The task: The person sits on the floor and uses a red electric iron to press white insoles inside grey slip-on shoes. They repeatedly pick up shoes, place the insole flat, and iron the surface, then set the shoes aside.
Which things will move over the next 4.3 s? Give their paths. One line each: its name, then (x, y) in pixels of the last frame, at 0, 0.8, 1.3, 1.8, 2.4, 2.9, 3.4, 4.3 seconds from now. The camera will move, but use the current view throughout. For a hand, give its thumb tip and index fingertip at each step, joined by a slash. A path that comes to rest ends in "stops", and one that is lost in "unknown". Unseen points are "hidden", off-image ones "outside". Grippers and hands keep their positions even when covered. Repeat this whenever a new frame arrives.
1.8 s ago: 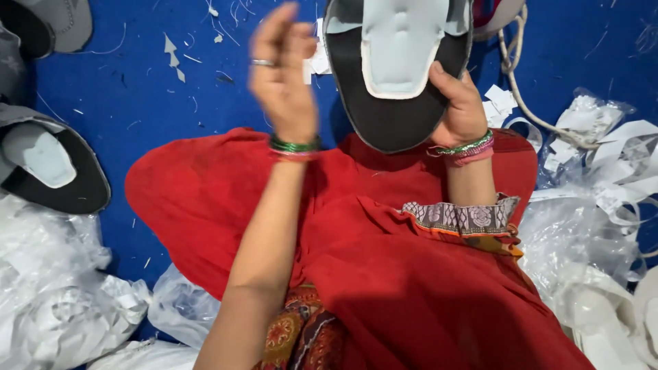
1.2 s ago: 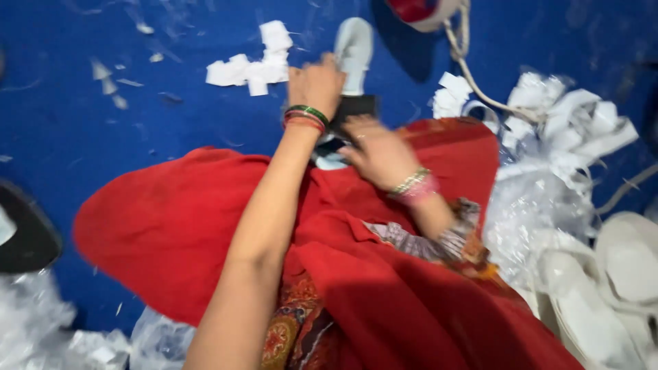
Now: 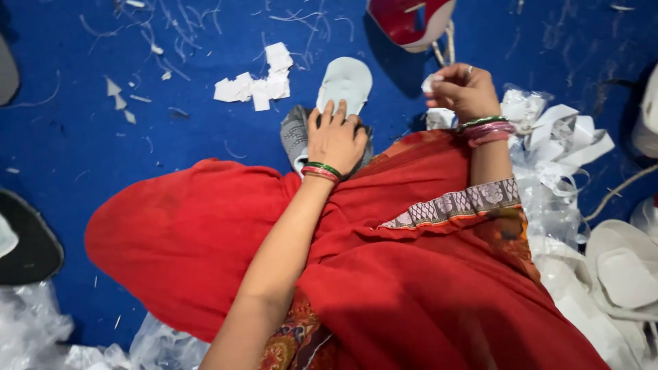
red electric iron: (411, 21) (411, 21) (411, 21) (411, 21) (418, 23) (385, 65) (387, 37) (381, 21)
small white label: (431, 84) (348, 74) (349, 80) (347, 80) (351, 79) (350, 81) (346, 64) (346, 64)
left hand: (361, 130)/(354, 121) (360, 128)/(352, 113) (353, 118)/(344, 83) (355, 119)/(344, 84) (354, 118)/(344, 82) (354, 117)/(344, 84) (374, 126)/(351, 96) (374, 129)/(349, 95)
right hand: (435, 82)/(436, 77) (354, 71)/(353, 66) (353, 77)/(355, 73) (361, 77)/(357, 70) (416, 50)/(446, 37) (365, 71)/(398, 48) (357, 51)/(390, 16) (346, 45)/(372, 5)

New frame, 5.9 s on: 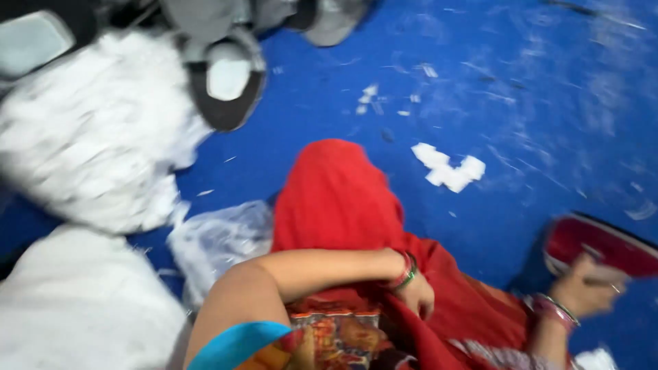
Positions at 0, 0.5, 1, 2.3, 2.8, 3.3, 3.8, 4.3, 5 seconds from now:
red electric iron: (601, 250) (597, 261) (593, 270) hidden hidden (592, 285) (566, 257) (628, 321) (628, 321)
grey shoe upper: hidden hidden hidden hidden hidden hidden hidden (550, 286) (487, 289)
grey shoe upper: hidden hidden hidden hidden hidden outside (319, 66) stops
grey shoe upper: hidden (329, 35) (322, 11) (380, 102) stops
stack of grey shoe uppers: hidden hidden hidden hidden hidden (276, 40) (289, 105) stops
left hand: (428, 322)/(432, 318) (307, 84)/(295, 49) outside (265, 12)/outside outside (270, 62)/(291, 28) (358, 59)/(352, 25) (553, 269)/(580, 264) (513, 275)/(501, 266)

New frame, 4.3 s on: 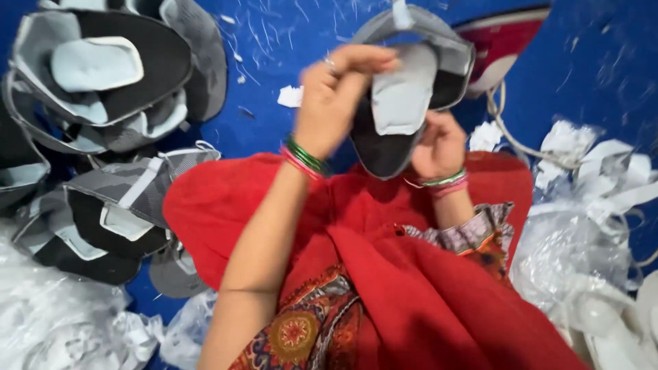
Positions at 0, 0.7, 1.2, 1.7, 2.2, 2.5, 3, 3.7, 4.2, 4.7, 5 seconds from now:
red electric iron: (499, 49) (499, 49) (499, 49) (499, 49) (499, 49) (499, 49) (499, 49) (487, 52) (440, 85) (427, 80) (426, 96)
grey shoe upper: (406, 90) (385, 136) (383, 147) (384, 147) (380, 149) (379, 147) (378, 147) (381, 145) (371, 142) (375, 137) (370, 140)
small white label: hidden hidden hidden hidden (513, 140) (457, 122) (405, 103) (410, 98) hidden hidden hidden
left hand: (370, 77)/(384, 53) (397, 106)/(389, 108) (397, 130)/(407, 113) (401, 132)/(409, 117) (395, 132)/(403, 116) (392, 127)/(400, 114) (397, 130)/(400, 104) (399, 129)/(401, 100) (422, 138)/(401, 120) (422, 166)/(406, 124) (423, 165)/(404, 124)
right hand: (427, 113)/(423, 90) (407, 151)/(408, 131) (523, 131)/(524, 126) (514, 146)/(524, 147) (519, 141)/(524, 137) (468, 117)/(466, 112) (412, 99)/(409, 94) (482, 65)/(498, 49) (408, 91)/(436, 61) (406, 78)/(437, 58) (406, 99)/(432, 77)

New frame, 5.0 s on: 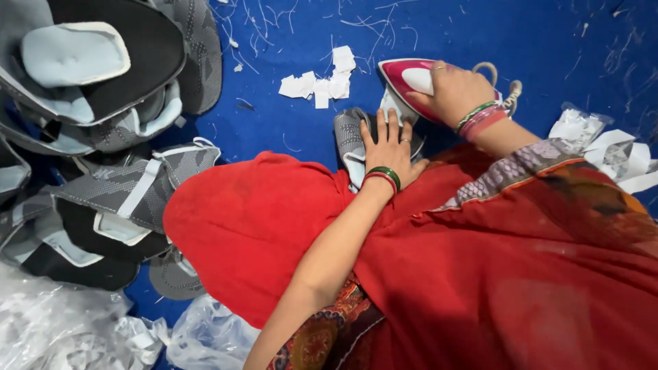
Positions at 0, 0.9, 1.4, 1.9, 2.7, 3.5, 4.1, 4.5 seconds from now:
red electric iron: (432, 90) (449, 21) (489, 50) (494, 66) (508, 83) stops
grey shoe upper: (370, 136) (373, 137) outside hidden hidden hidden hidden hidden
grey shoe upper: (90, 60) (90, 60) (90, 60) (90, 60) (394, 104) (415, 149) (369, 143) (356, 149)
left hand: (426, 162)/(406, 119) (415, 162)/(399, 119) outside (261, 13)/outside (402, 178)/(439, 159) (433, 124)/(421, 109) (414, 136)/(413, 116) (414, 160)/(421, 148)
right hand: (409, 93)/(436, 69) (429, 16)/(468, 6) (480, 65)/(504, 59) (467, 90)/(493, 78) (504, 112)/(458, 98) (512, 131)/(509, 114) (410, 194)/(403, 163) (542, 133)/(543, 129)

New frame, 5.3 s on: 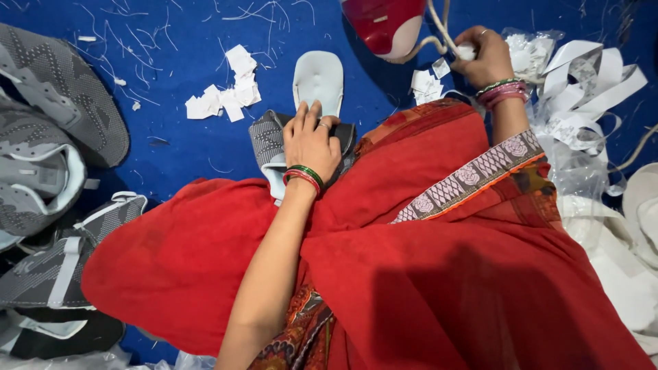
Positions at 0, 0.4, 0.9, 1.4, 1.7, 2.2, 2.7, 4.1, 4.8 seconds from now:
red electric iron: (383, 27) (383, 27) (383, 27) (383, 27) (383, 27) (383, 27) (380, 28) (332, 46) (325, 39)
grey shoe upper: (303, 134) (301, 136) (301, 133) (304, 124) (302, 126) (304, 134) (308, 132) (300, 122) (298, 121)
small white label: hidden hidden hidden (374, 85) (317, 84) (313, 76) (312, 69) hidden hidden
small white label: (466, 51) (463, 43) (457, 41) stops
left hand: (331, 139)/(336, 123) (329, 141)/(333, 124) (328, 138)/(331, 122) (325, 130)/(326, 114) (327, 127)/(324, 108) (319, 110)/(305, 75) (319, 110)/(304, 72) (354, 124)/(311, 90) (356, 124)/(314, 97)
right hand: (456, 61)/(462, 41) (469, 42)/(474, 30) (470, 47)/(470, 41) (378, 88)/(381, 72) (323, 79)/(322, 75) (316, 69)/(317, 64) (379, 58)/(413, 32) (309, 57)/(327, 19) (298, 58)/(316, 13)

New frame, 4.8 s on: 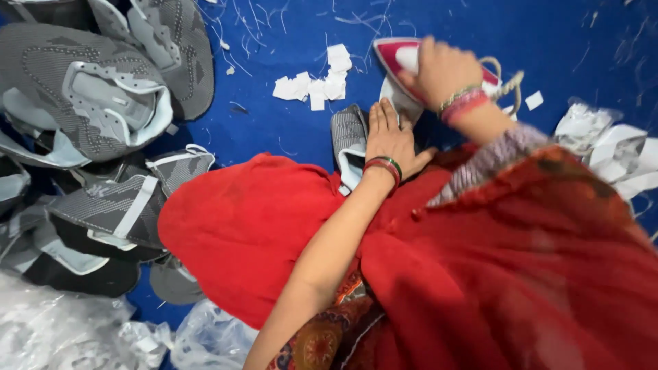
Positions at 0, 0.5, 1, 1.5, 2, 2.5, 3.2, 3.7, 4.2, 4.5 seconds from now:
red electric iron: (432, 70) outside (473, 57) (494, 51) stops
grey shoe upper: (368, 134) (382, 127) hidden hidden hidden hidden hidden hidden hidden hidden
grey shoe upper: (173, 53) (173, 53) (173, 53) (147, 38) (366, 99) (405, 111) (397, 124) (404, 134) (395, 136) (391, 132)
small white label: (534, 100) (534, 100) (534, 100) (534, 100) (534, 100) (534, 100) (534, 100) (563, 107) (481, 100) (428, 96)
left hand: (432, 151)/(398, 116) (423, 139)/(403, 97) unknown
right hand: (400, 78)/(431, 47) outside (461, 73)/(488, 69) (456, 139)/(469, 126) (427, 108)/(390, 92) (467, 104)/(437, 101) (459, 144)/(448, 132) (565, 105)/(567, 103) (516, 100)/(504, 103) (432, 93)/(425, 92)

